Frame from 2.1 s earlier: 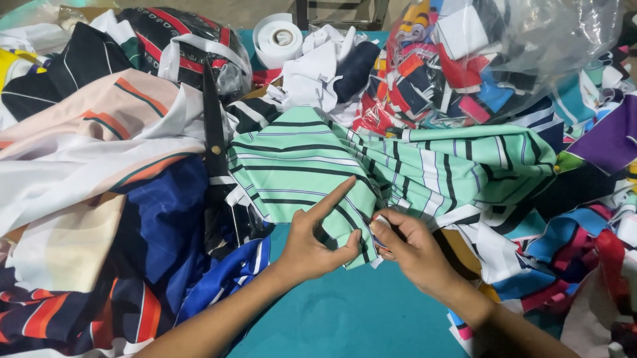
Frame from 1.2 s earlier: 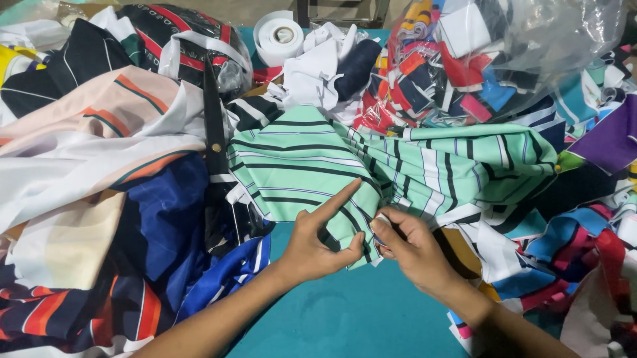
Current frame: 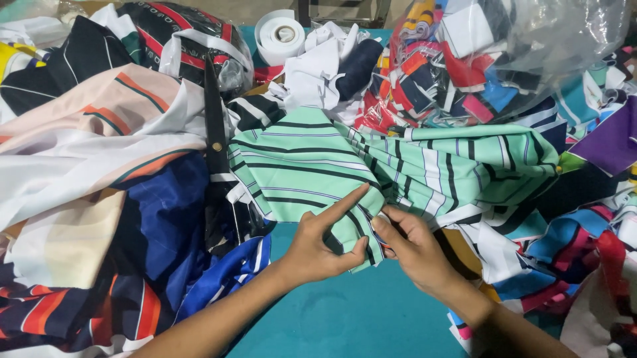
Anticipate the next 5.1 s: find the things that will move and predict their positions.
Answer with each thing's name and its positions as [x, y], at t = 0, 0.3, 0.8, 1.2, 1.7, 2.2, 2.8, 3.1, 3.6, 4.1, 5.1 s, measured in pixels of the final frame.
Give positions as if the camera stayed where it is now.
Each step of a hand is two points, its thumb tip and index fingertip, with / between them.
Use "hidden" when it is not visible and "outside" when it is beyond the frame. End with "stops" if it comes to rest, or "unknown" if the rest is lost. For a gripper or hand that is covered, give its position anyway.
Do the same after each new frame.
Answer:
small thread snips: [381, 237] [382, 237] [381, 235] [385, 224] [392, 226] [387, 226] [384, 229] [382, 228] [382, 233] stops
left hand: [362, 242]/[365, 187] [364, 242]/[366, 187] [365, 234]/[361, 174] [345, 207]/[350, 165] [337, 193]/[324, 155] [348, 209]/[359, 199] [355, 211]/[355, 184] [354, 210]/[354, 182] [359, 216]/[357, 184] stops
right hand: [374, 219]/[367, 224] [375, 218]/[372, 228] [378, 219]/[374, 231] [364, 226]/[378, 239] [372, 236]/[390, 245] [364, 233]/[382, 246] [385, 215]/[377, 241] [384, 214]/[377, 242] [378, 217]/[364, 232] [377, 217]/[375, 244] [375, 217]/[383, 246]

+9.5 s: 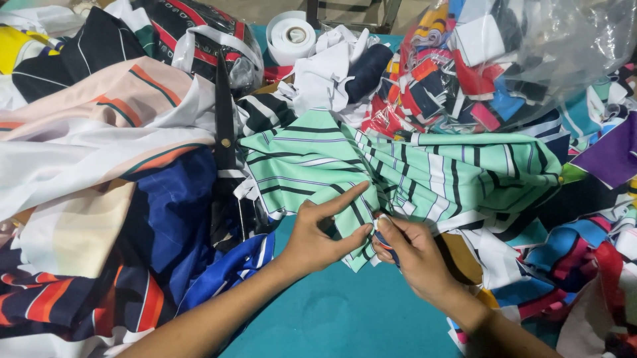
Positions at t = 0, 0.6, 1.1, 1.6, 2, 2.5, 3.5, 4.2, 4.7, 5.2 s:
left hand: [370, 227]/[366, 184] [371, 229]/[368, 185] [371, 230]/[369, 185] [372, 231]/[371, 188] [373, 232]/[370, 186] [374, 234]/[372, 186] [376, 238]/[372, 184] [354, 201]/[355, 174] stops
right hand: [381, 221]/[386, 249] [380, 221]/[386, 249] [382, 221]/[386, 249] [381, 219]/[387, 249] [381, 220]/[385, 248] [381, 221]/[385, 247] [382, 220]/[382, 244] [391, 212]/[383, 236] [393, 212]/[385, 239] [390, 216]/[363, 229]

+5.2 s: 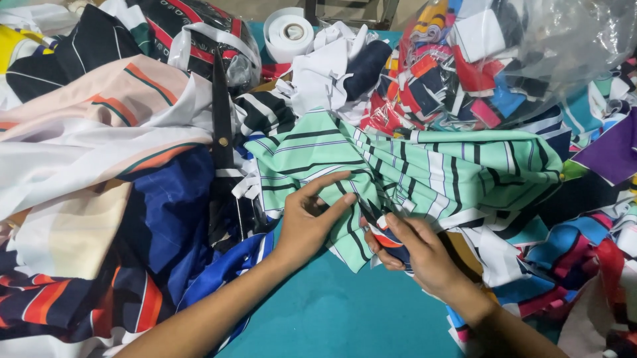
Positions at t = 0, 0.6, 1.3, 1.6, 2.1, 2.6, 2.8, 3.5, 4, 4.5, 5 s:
left hand: [351, 197]/[351, 176] [338, 186]/[333, 161] [357, 200]/[348, 162] [368, 216]/[357, 168] [366, 218]/[358, 177] [367, 219]/[358, 178] [367, 221]/[357, 178] [370, 224]/[357, 180] [369, 224]/[359, 182] stops
right hand: [389, 216]/[362, 228] [388, 217]/[361, 227] [383, 216]/[368, 242] [381, 218]/[362, 231] [381, 220]/[380, 247] [380, 222]/[375, 246] [380, 222]/[380, 251] [380, 222]/[374, 249] [380, 222]/[380, 257] [380, 222]/[376, 250] [381, 223]/[386, 255]

